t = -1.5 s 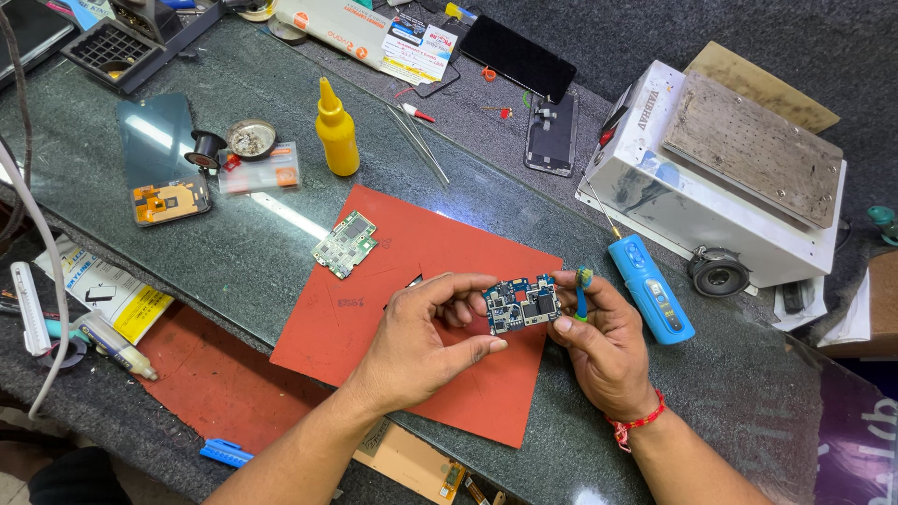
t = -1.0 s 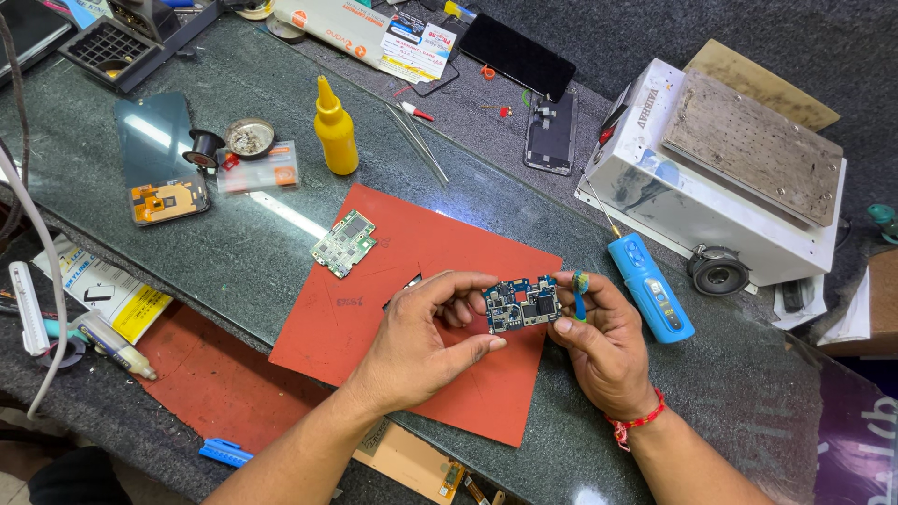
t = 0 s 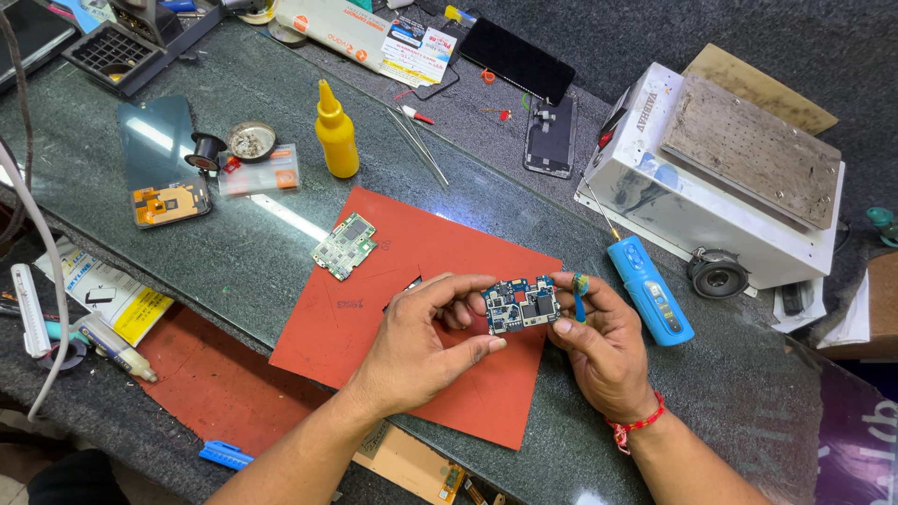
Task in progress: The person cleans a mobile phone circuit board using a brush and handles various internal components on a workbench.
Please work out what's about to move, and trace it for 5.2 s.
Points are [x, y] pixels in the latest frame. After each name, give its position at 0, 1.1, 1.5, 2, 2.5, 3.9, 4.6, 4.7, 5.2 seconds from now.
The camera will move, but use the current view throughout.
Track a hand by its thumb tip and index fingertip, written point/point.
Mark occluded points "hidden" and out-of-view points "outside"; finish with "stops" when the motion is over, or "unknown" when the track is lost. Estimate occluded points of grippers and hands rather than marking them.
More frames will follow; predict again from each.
blue phone circuit board: [522, 304] [501, 304] [501, 304] [501, 305] [503, 305] [504, 299] [481, 307] stops
blue and green toothbrush: [579, 299] [564, 317] [563, 317] [563, 317] [563, 312] [562, 305] [526, 321] stops
blue utility knife: [229, 454] [229, 454] [229, 454] [229, 454] [229, 454] [320, 475] outside outside hidden
left hand: [497, 348]/[495, 285] [465, 294]/[470, 277] [469, 293]/[472, 278] [469, 296]/[472, 281] [469, 296]/[471, 282] [309, 486]/[306, 464] outside outside unknown
right hand: [563, 325]/[559, 281] [538, 336]/[534, 308] [542, 330]/[536, 306] [543, 330]/[538, 306] [546, 327]/[539, 305] [530, 315]/[541, 310] [505, 330]/[513, 309] stops

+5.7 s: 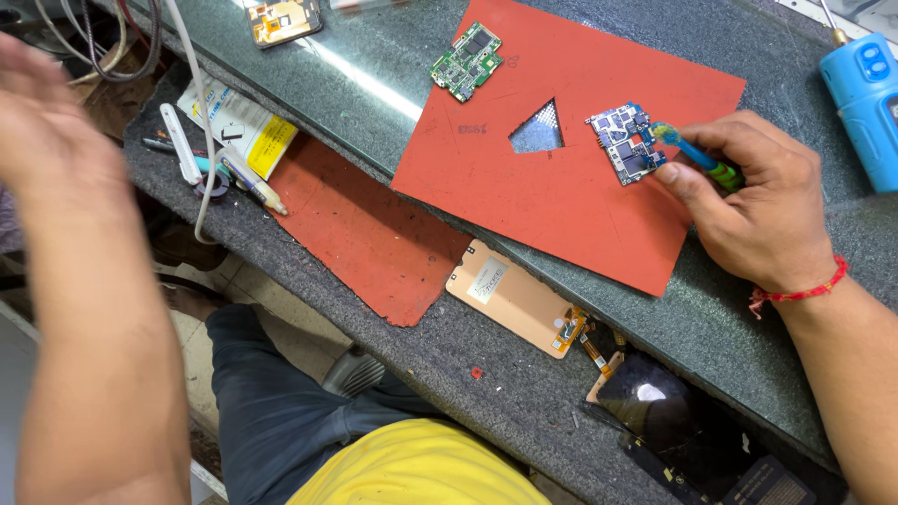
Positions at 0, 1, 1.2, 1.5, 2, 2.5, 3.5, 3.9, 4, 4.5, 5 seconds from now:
blue phone circuit board: [627, 143] [624, 192] [624, 189] [630, 162] [636, 173] [634, 177] [624, 181] [621, 180] [617, 177] [625, 184] [622, 183]
blue and green toothbrush: [697, 156] [641, 190] [630, 196] [614, 206] [670, 175] [685, 174] [716, 171] [689, 191] [683, 196] [650, 220] [631, 217]
left hand: [8, 50]/[11, 61] [604, 241]/[635, 133] [603, 236]/[637, 116] [608, 222]/[644, 104] [614, 220]/[644, 110] [613, 228]/[645, 118] [604, 230]/[640, 123] [598, 228]/[636, 117] [598, 225]/[633, 115] [596, 230]/[638, 134] [594, 233]/[632, 136]
right hand: [668, 166]/[680, 146] [670, 201]/[637, 185] [665, 202]/[634, 182] [672, 198]/[645, 179] [683, 198]/[655, 174] [682, 193]/[657, 172] [684, 204]/[657, 180] [657, 204]/[635, 178] [655, 203]/[631, 178] [677, 220]/[658, 212] [663, 225]/[636, 196]

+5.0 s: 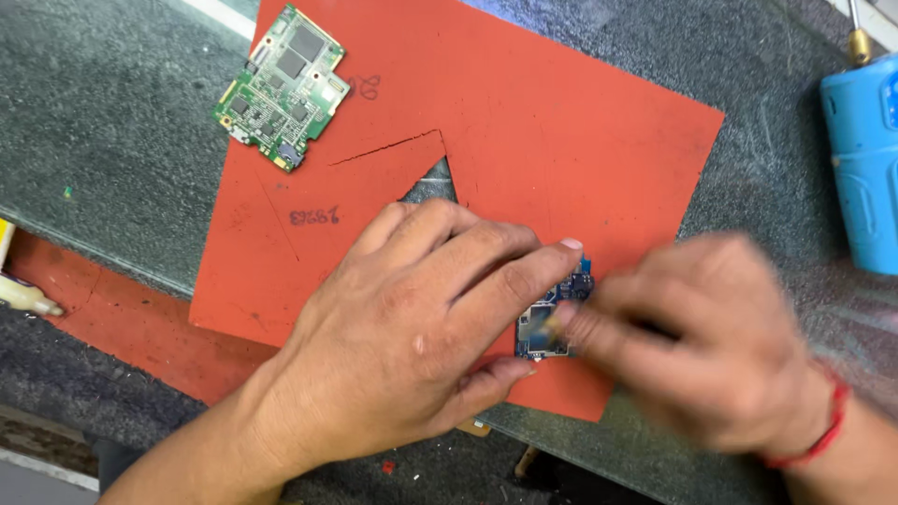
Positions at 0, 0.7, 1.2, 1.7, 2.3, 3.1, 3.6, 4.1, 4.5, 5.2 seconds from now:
blue phone circuit board: [553, 314] [552, 318] [552, 313] [556, 296] [557, 305] [560, 306] [564, 326] [541, 297] [551, 300] [551, 317]
blue and green toothbrush: [561, 327] [574, 317] [572, 325] [533, 344] [569, 307] [566, 335] [609, 291] [578, 299] [588, 306] [598, 294]
left hand: [513, 371]/[570, 254] [516, 366]/[569, 254] [516, 369]/[574, 249] [511, 370]/[570, 252] [513, 373]/[568, 249] [509, 371]/[572, 256] [537, 384]/[568, 252] [555, 347]/[494, 262] [535, 354]/[522, 249] [504, 361]/[513, 282]
right hand: [600, 335]/[570, 306] [612, 332]/[580, 306] [622, 334]/[584, 308] [598, 344]/[567, 317] [597, 330]/[580, 305] [608, 342]/[598, 325] [605, 337]/[589, 319] [607, 328]/[594, 299] [612, 343]/[599, 313] [596, 345]/[577, 317]

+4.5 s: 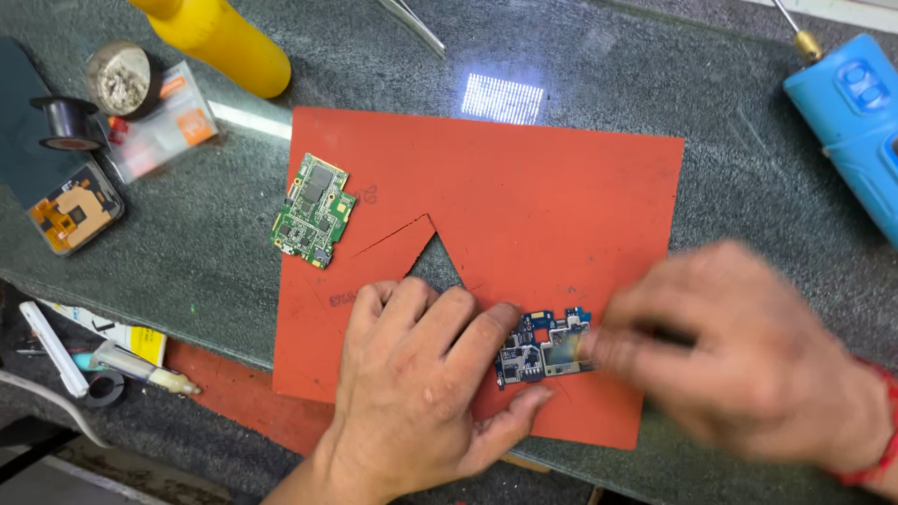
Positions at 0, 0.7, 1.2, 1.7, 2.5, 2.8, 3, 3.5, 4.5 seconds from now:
blue phone circuit board: [544, 346] [550, 361] [516, 437] [501, 442] [489, 430] [489, 427] [486, 400] [504, 401] [424, 433]
blue and green toothbrush: [586, 345] [594, 332] [581, 432] [528, 475] [580, 380] [568, 392] [585, 381] [677, 396] [486, 333]
left hand: [544, 397]/[508, 308] [520, 407]/[506, 337] [520, 481]/[462, 417] [493, 489]/[451, 443] [484, 478]/[450, 437] [485, 476]/[449, 425] [487, 475]/[455, 419] [526, 453]/[465, 391] [431, 464]/[399, 433]
right hand: [619, 376]/[595, 350] [609, 380]/[577, 357] [607, 481]/[558, 447] outside/[528, 477] [631, 407]/[577, 395] [628, 406]/[571, 407] [637, 385]/[588, 387] [664, 394]/[654, 385] [528, 333]/[472, 337]

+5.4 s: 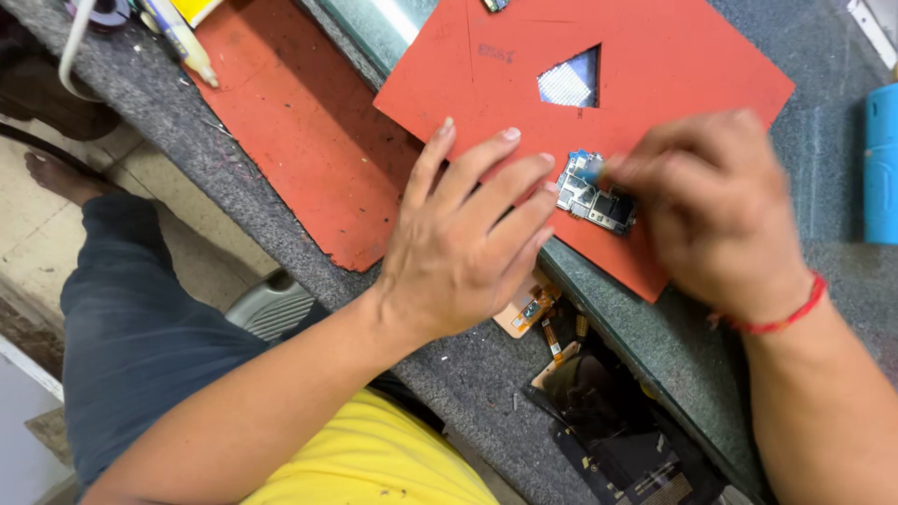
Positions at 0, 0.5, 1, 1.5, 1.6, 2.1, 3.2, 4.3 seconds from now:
blue and green toothbrush: [603, 170] [596, 205] [606, 191] [613, 191] [609, 199] [613, 170] [608, 180] [619, 178]
left hand: [546, 230]/[549, 197] [532, 254]/[554, 227] [536, 253]/[552, 227] [531, 248]/[551, 223] [538, 245]/[557, 219] [534, 249]/[553, 222] [536, 250]/[555, 224] [541, 251]/[569, 219]
right hand: [647, 180]/[613, 177] [613, 215]/[602, 190] [641, 212]/[612, 194] [655, 215]/[626, 195] [647, 215]/[624, 190] [639, 217]/[619, 174] [638, 208]/[615, 181] [656, 193]/[642, 168]

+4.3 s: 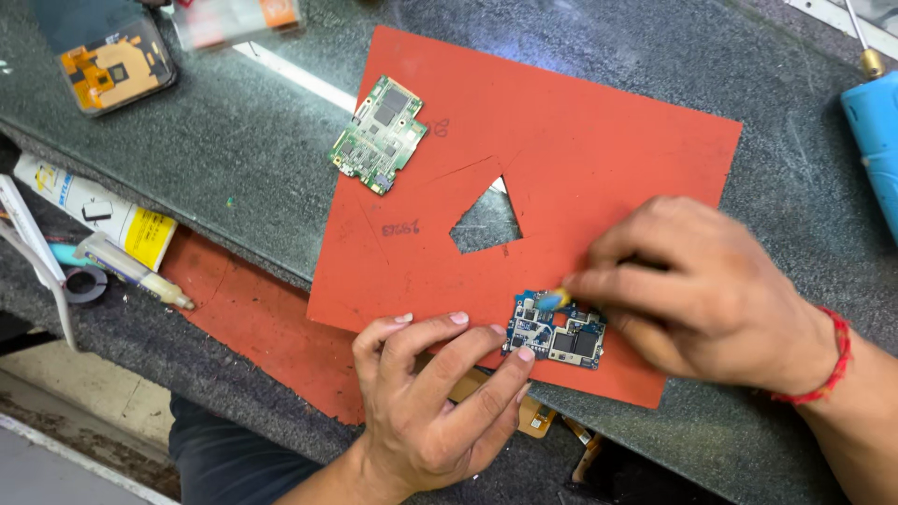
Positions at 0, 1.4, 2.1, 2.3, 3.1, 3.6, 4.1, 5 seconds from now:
blue phone circuit board: [556, 330] [565, 314] [569, 325] [571, 328] [561, 321] stops
blue and green toothbrush: [564, 296] [562, 313] [568, 278] [557, 284] [564, 317] [590, 314] [595, 290] [585, 285]
left hand: [514, 387]/[527, 355] [570, 363]/[535, 291] [573, 365]/[529, 289] [577, 360]/[528, 283] [575, 366]/[534, 292] [571, 373]/[533, 299] [573, 371]/[535, 301] [577, 374]/[526, 296]
right hand: [609, 297]/[580, 285] [611, 339]/[572, 313] [614, 292]/[594, 269] [600, 291]/[578, 268] [609, 307]/[584, 294] [633, 315]/[607, 302] [632, 307]/[607, 284] [630, 284]/[612, 263]

